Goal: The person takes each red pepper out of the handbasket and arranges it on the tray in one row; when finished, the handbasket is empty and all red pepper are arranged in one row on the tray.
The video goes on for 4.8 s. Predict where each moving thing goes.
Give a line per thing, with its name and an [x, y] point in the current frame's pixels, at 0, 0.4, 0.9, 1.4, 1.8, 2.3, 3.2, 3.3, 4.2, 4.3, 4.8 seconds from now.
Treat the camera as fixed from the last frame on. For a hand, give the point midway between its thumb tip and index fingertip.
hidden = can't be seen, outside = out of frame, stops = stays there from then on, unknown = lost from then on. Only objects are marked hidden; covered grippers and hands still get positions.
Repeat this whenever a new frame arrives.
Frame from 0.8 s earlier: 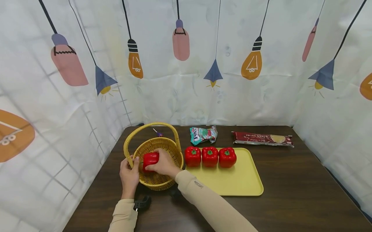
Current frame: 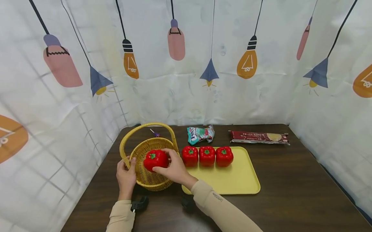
red bell pepper: [156, 160] [161, 161] [178, 161] [195, 158] [215, 154] [239, 148] [250, 148] [249, 148] [246, 154] [246, 155] [244, 156]
right hand: [151, 160] [158, 161] [174, 162] [194, 160] [214, 156] [238, 150] [249, 150] [249, 151] [246, 155] [246, 154] [243, 156]

